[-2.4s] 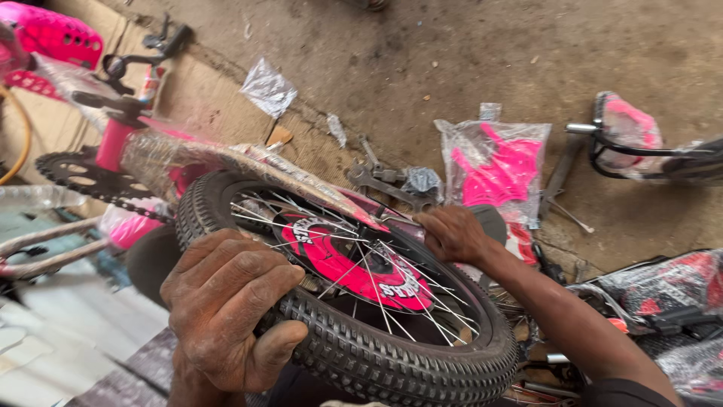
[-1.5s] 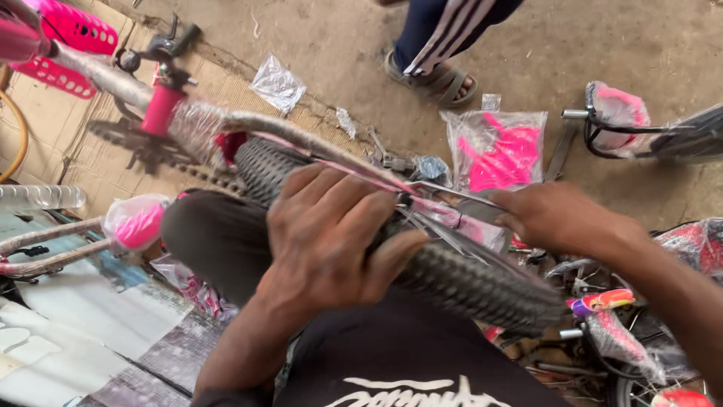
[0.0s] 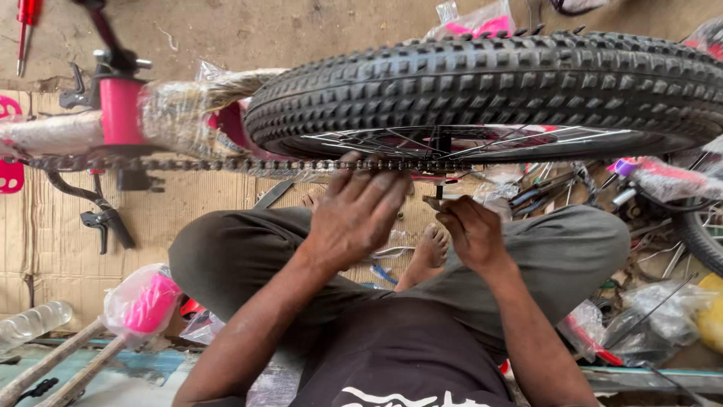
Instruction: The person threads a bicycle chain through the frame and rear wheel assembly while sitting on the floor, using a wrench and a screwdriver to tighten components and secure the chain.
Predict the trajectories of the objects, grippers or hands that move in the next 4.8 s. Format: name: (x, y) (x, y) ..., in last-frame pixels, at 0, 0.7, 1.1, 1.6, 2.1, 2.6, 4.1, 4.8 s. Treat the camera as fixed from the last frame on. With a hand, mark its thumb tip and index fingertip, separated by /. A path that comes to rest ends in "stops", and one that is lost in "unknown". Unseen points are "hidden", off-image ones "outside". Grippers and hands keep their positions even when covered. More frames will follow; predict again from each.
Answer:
pink plastic-wrapped bicycle frame: (181, 116) (213, 142) (210, 140) (184, 139) (190, 143) stops
offset ring wrench: (436, 203) (435, 187) (425, 189) (509, 223) (500, 193) (478, 189) hidden hidden
left hand: (401, 201)/(405, 177) (412, 190)/(390, 171) (406, 184)/(383, 166) (369, 200)/(374, 189) (223, 234)/(221, 230) (226, 231)/(218, 220) (355, 209)/(352, 202) (112, 167)/(53, 115)
right hand: (445, 214)/(446, 211) (440, 194)/(433, 192) (429, 191)/(419, 198) (499, 261)/(500, 218) (472, 208)/(469, 222) (458, 209)/(453, 195) (540, 203)/(538, 187) (650, 96)/(624, 79)

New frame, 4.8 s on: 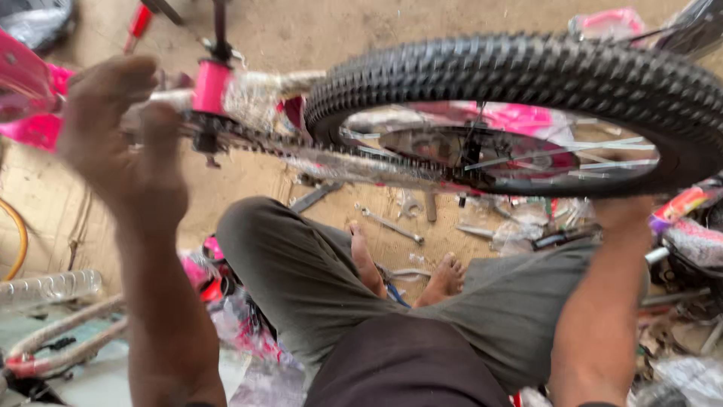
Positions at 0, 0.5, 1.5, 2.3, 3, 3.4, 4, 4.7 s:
bicycle chain: (316, 149) (289, 145) (307, 150) (291, 150) (289, 152) (285, 155) (281, 165) (271, 167)
left hand: (189, 93)/(157, 55) (410, 180)/(403, 155) (440, 186)/(446, 175) (437, 189)/(444, 173) (434, 195)/(444, 181) (426, 198)/(438, 185) (425, 197)/(441, 185) (400, 220)/(411, 209)
right hand: (657, 150)/(634, 133) (509, 209)/(525, 197) (479, 188)/(484, 179) (461, 188)/(467, 176) (456, 190)/(465, 179) (456, 192)/(466, 185) (447, 200)/(457, 189) (428, 210)/(433, 195)

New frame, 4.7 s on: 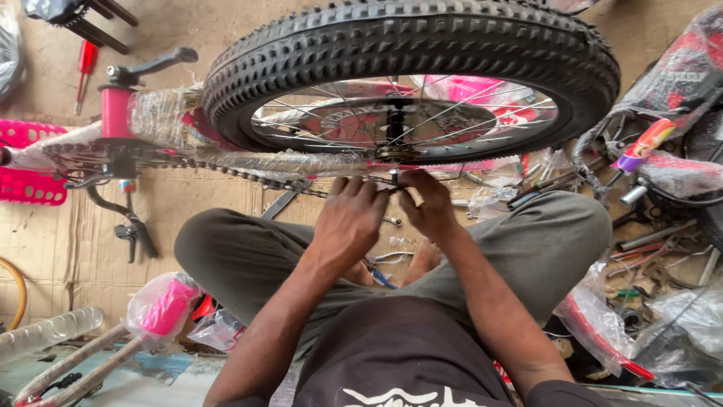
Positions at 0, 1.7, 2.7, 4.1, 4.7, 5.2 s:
pink plastic-wrapped bicycle frame: (160, 118) (160, 118) (160, 118) (160, 118) (192, 100) (179, 104)
bicycle wheel with pink disc: (404, 93) (623, 80) (600, 139) stops
left hand: (370, 206)/(380, 193) (269, 178)/(255, 162) (383, 171)/(387, 166) (413, 165)/(414, 159) (420, 164)/(420, 162) (382, 159)/(389, 156)
right hand: (402, 191)/(404, 175) (671, 129)/(713, 99) (627, 204)/(639, 192) (608, 206)/(607, 201) (578, 183)/(589, 180) (515, 156)/(519, 145)

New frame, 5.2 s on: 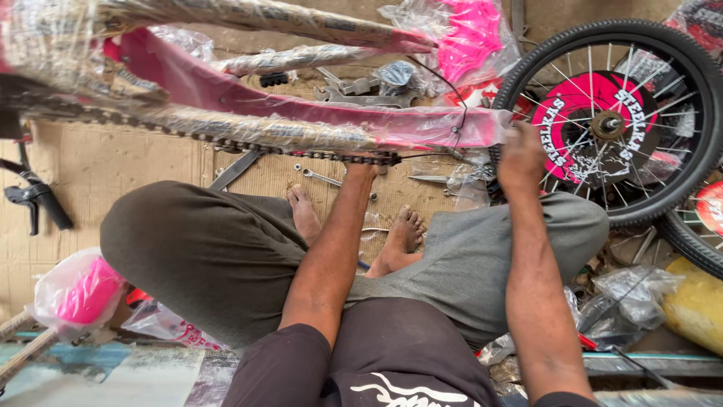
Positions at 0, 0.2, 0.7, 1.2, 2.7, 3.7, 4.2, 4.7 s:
pink plastic-wrapped bicycle frame: (62, 47) (66, 51) (72, 82) (78, 78) (109, 46) (70, 84) (120, 109) (112, 110)
flat open-ended wrench: hidden hidden hidden hidden (473, 222) (449, 132) (391, 123) (377, 125)
left hand: (356, 129)/(363, 125) (325, 136)/(335, 128) (325, 134)/(326, 132) (383, 135)/(379, 136) (352, 131)/(336, 122) (348, 120)/(367, 104) (331, 128)/(358, 102) (325, 132)/(355, 111)
right hand: (513, 133)/(517, 121) (469, 170)/(471, 158) (375, 172)/(375, 155) (356, 175)/(357, 158) (511, 267)/(493, 239) (498, 158)/(481, 130) (449, 146)/(429, 127) (440, 143)/(421, 129)

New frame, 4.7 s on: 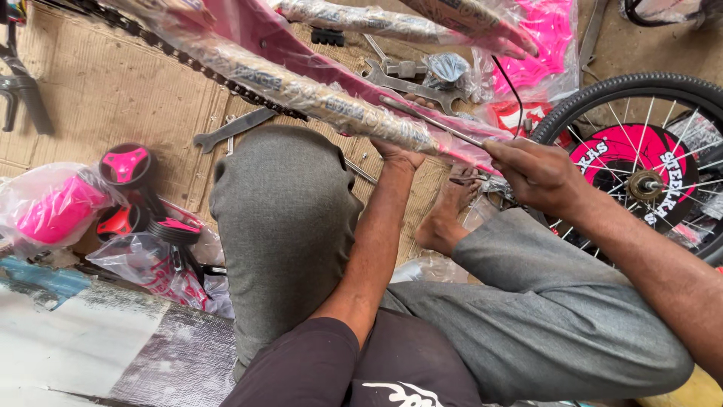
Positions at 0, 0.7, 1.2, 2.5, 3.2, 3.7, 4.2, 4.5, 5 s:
pink plastic-wrapped bicycle frame: (158, 11) outside outside outside outside outside outside outside outside
flat open-ended wrench: (441, 124) (459, 125) (455, 121) (450, 134) (455, 141) (452, 141) (448, 135) (446, 130) (447, 127)
left hand: (367, 108)/(407, 96) (363, 114)/(398, 101) (362, 110)/(394, 97) (359, 105)/(387, 103) (356, 107)/(385, 100) (358, 109)/(384, 98) (382, 101)/(402, 91) stops
right hand: (500, 165)/(489, 146) (502, 163)/(489, 143) (508, 167)/(496, 146) (493, 168)/(475, 150) (503, 168)/(481, 152) (504, 178)/(480, 154) (508, 176)/(479, 149) (504, 179)/(477, 147) (500, 166)/(475, 142)

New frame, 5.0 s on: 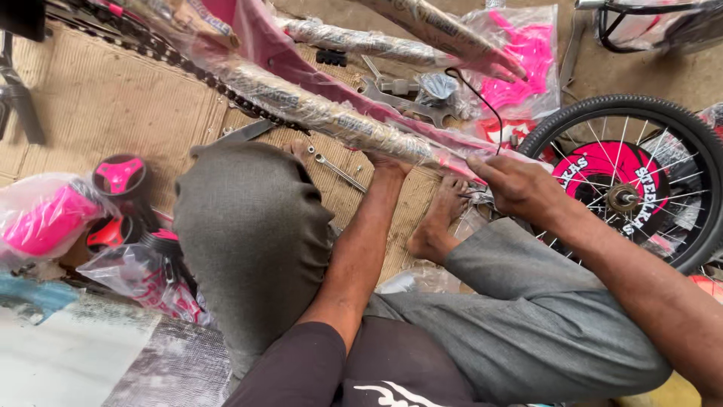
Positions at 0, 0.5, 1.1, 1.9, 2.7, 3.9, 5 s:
pink plastic-wrapped bicycle frame: (164, 11) (143, 22) (135, 15) (155, 18) (136, 8) (162, 30) (200, 18)
flat open-ended wrench: (441, 145) (436, 148) (435, 150) (437, 142) (450, 141) (441, 142) (448, 114)
left hand: (372, 121)/(390, 109) (372, 118)/(391, 107) (370, 119)/(388, 109) (370, 120)/(389, 112) (371, 119)/(389, 112) (383, 113)/(402, 110) (393, 109)/(408, 104)
right hand: (491, 182)/(468, 159) (490, 184)/(467, 162) (490, 184)/(463, 161) (492, 182)/(468, 158) (494, 177)/(478, 159) (480, 160)/(459, 140) (482, 141)/(477, 118)

